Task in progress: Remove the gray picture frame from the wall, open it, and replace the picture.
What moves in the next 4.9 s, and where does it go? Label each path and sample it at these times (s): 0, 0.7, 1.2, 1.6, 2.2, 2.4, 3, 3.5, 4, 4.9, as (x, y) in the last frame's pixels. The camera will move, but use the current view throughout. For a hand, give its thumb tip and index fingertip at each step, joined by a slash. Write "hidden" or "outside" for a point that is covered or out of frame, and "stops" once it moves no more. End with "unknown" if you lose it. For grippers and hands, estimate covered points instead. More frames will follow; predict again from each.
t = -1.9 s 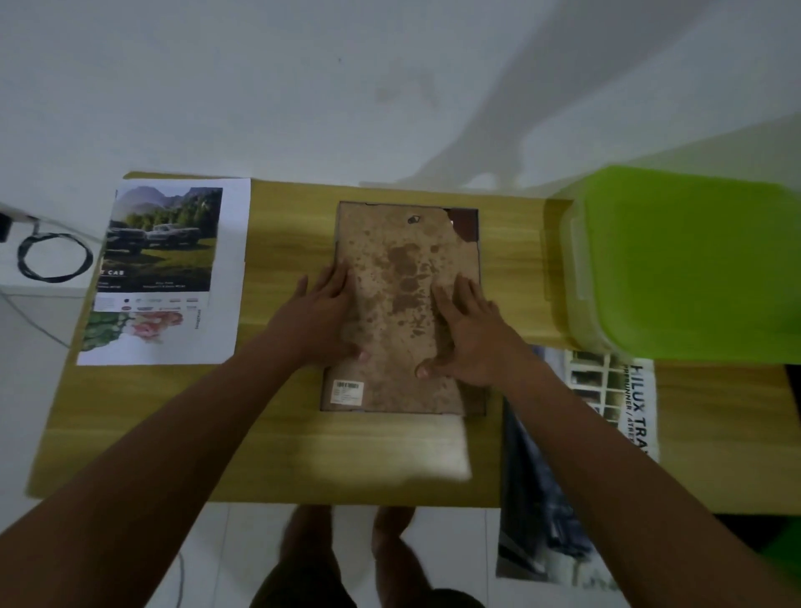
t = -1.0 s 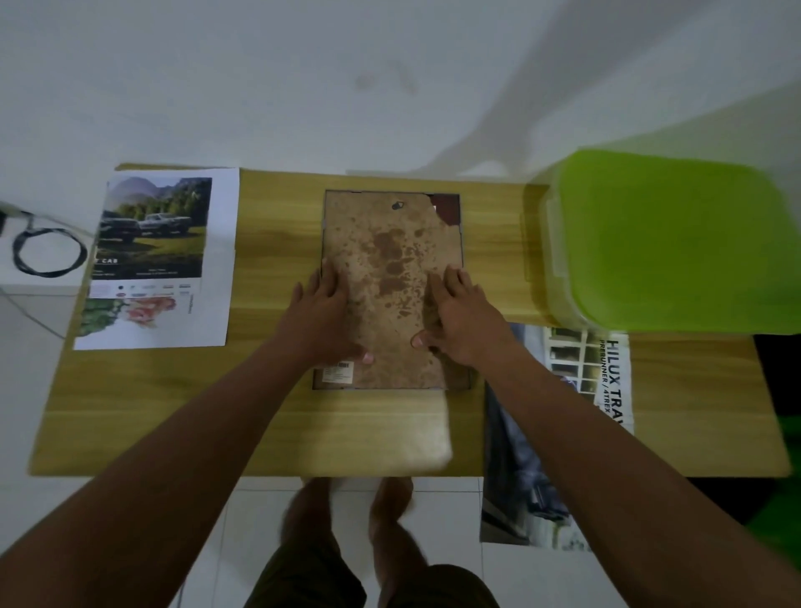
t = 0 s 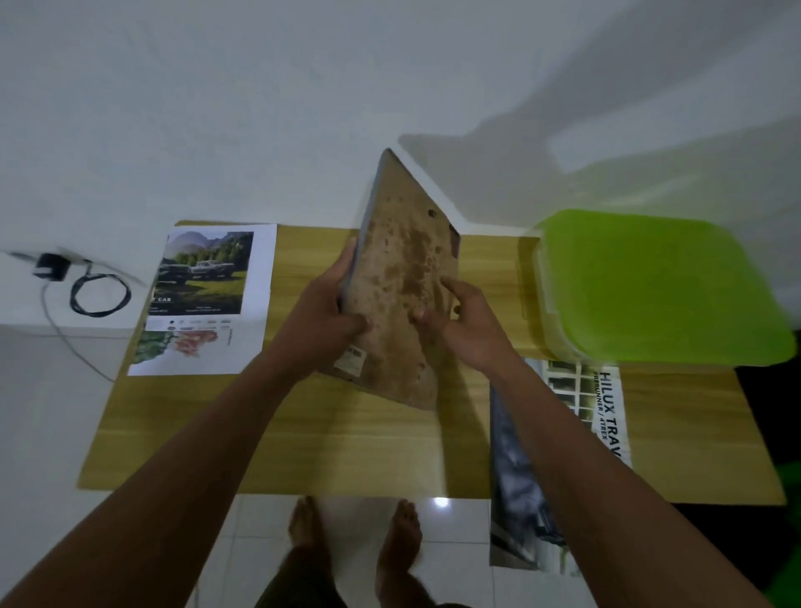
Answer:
gray picture frame with purple poster: (394, 282) (421, 297) (290, 110) outside hidden hidden hidden hidden hidden hidden
left hand: (368, 322)/(357, 236) (383, 314)/(370, 246) (94, 88)/outside unknown
right hand: (412, 308)/(438, 277) (497, 265)/(497, 234) (415, 65)/outside unknown

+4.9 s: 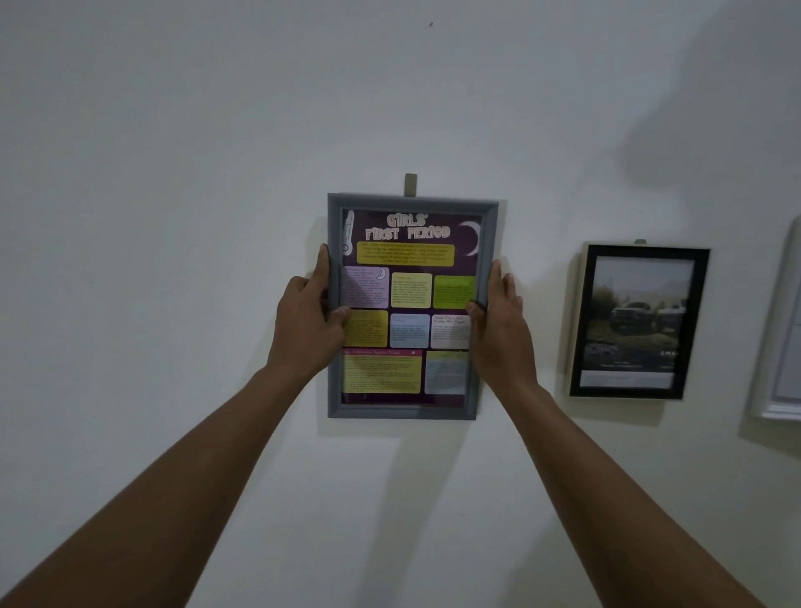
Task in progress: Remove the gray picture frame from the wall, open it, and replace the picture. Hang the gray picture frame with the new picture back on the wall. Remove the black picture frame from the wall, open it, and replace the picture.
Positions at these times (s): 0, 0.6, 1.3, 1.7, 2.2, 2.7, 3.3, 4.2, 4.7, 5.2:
gray picture frame with purple poster: (408, 308) (407, 306) (392, 306) (392, 306) (392, 306) (392, 306) (392, 306) (392, 306) hidden hidden
black picture frame: (638, 322) (638, 322) (638, 322) (638, 322) (638, 322) (637, 320) (663, 303) outside outside outside
truck picture with pale sky: (638, 322) (638, 322) (638, 322) (638, 322) (638, 322) (637, 321) (659, 303) outside outside hidden
left hand: (347, 305)/(316, 242) (348, 307)/(313, 242) (353, 294)/(314, 241) (488, 327)/(477, 273) (594, 350)/(563, 295) (578, 360)/(578, 304) (600, 343)/(592, 281) outside/(569, 597) outside outside
right hand: (470, 302)/(502, 262) (470, 298)/(499, 257) (470, 296)/(499, 257) (546, 317)/(565, 276) (689, 343)/(726, 303) (699, 350)/(719, 300) (732, 329)/(747, 272) outside outside outside

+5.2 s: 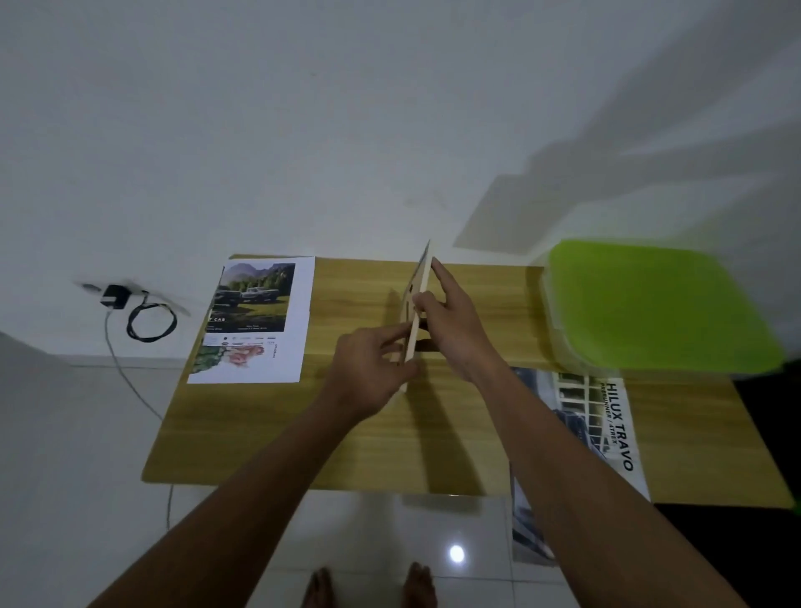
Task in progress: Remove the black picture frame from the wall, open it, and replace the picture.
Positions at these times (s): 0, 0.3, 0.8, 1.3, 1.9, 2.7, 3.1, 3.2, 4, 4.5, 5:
black picture frame: (416, 313) (408, 342) (399, 362) stops
brown backing board with stand: hidden (408, 342) (399, 361) stops
left hand: (423, 363)/(416, 317) (383, 350)/(357, 310) (372, 375)/(353, 330) (375, 375)/(355, 339) (381, 420)/(350, 348) (380, 417)/(351, 345) (380, 421)/(351, 349) (382, 420)/(351, 348) (382, 415)/(350, 345) (381, 412)/(350, 344) (379, 405)/(349, 351)
right hand: (419, 295)/(430, 255) (459, 318)/(461, 284) (445, 355)/(451, 316) (449, 364)/(443, 363) (436, 356)/(442, 351) (439, 357)/(443, 354) (435, 350)/(442, 354) (429, 338)/(437, 332) (400, 311)/(403, 308) (402, 306)/(403, 307) (369, 339)/(359, 335)

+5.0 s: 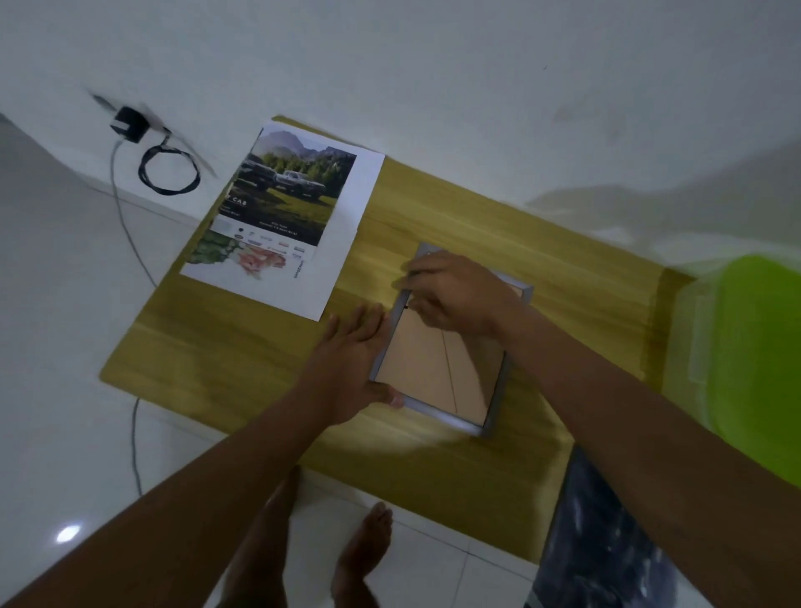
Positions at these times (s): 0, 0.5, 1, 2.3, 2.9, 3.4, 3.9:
right hand: (420, 299)/(407, 286) (403, 300)/(400, 290) (398, 296)/(397, 292) (476, 265)/(474, 263) (505, 337)/(517, 322) (511, 351)/(515, 354) (456, 343)/(478, 340)

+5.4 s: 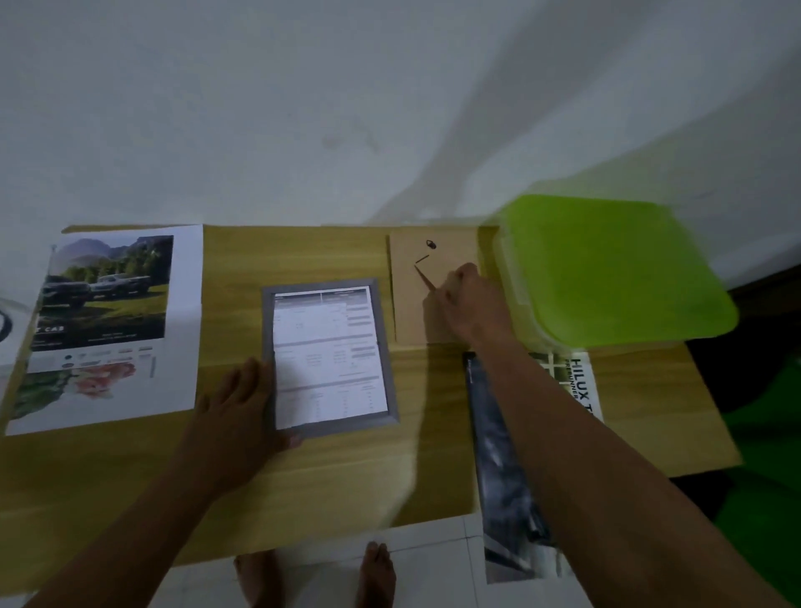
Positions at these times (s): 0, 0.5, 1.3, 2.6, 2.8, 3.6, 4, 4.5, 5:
truck picture with pale sky: (328, 356) (328, 356) (328, 356) (325, 335) (321, 326) (338, 329) (420, 383) (518, 424) (514, 420)
left hand: (301, 431)/(261, 353) (315, 421)/(277, 344) (310, 415)/(270, 344) (305, 364)/(282, 327) (285, 350)/(277, 305) (276, 336)/(228, 283) (369, 393)/(353, 319) (498, 435)/(501, 389) (504, 435)/(487, 388)
right hand: (440, 286)/(458, 280) (448, 294)/(463, 276) (336, 363)/(357, 298) (341, 338)/(355, 293) (345, 325)/(355, 294) (388, 285)/(376, 262) (468, 358)/(478, 312) (562, 419)/(570, 389) (558, 424)/(565, 399)

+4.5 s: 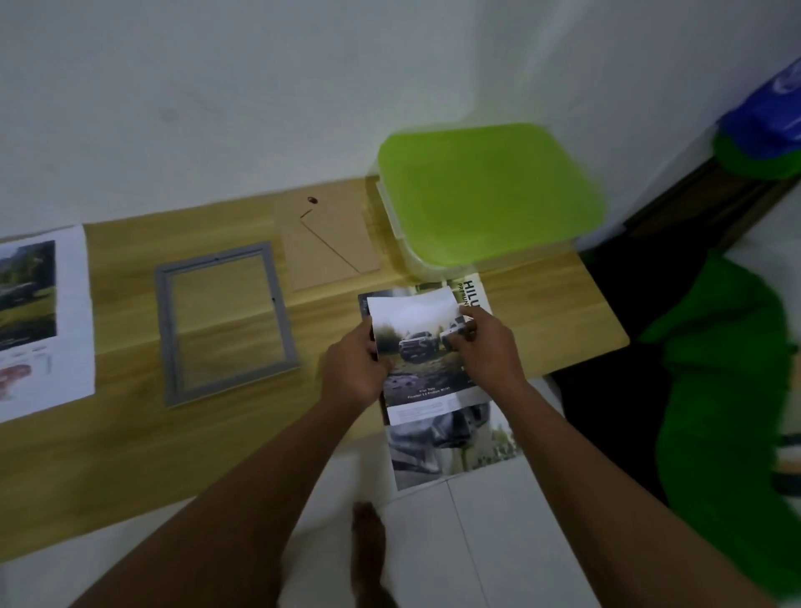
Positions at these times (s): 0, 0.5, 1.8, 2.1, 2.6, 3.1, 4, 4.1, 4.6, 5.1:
truck picture with pale sky: (424, 355) (426, 355) (446, 341) stops
truck picture with mountains: (23, 301) (23, 301) (23, 301) (23, 313) (18, 314) outside (116, 267) (145, 269) (244, 317) (249, 319)
left hand: (390, 363)/(388, 322) (402, 364)/(384, 327) outside outside outside outside (24, 259)/(30, 239) (55, 263)/(44, 235) (173, 324)/(162, 298) (179, 316)/(177, 302)
right hand: (450, 338)/(457, 311) (450, 344)/(457, 321) (46, 314)/(72, 293) (22, 314)/(43, 307) (22, 299)/(23, 287) outside/(7, 262) (110, 221)/(100, 208) (153, 225)/(138, 209) (263, 265)/(259, 248) (257, 274)/(267, 260)

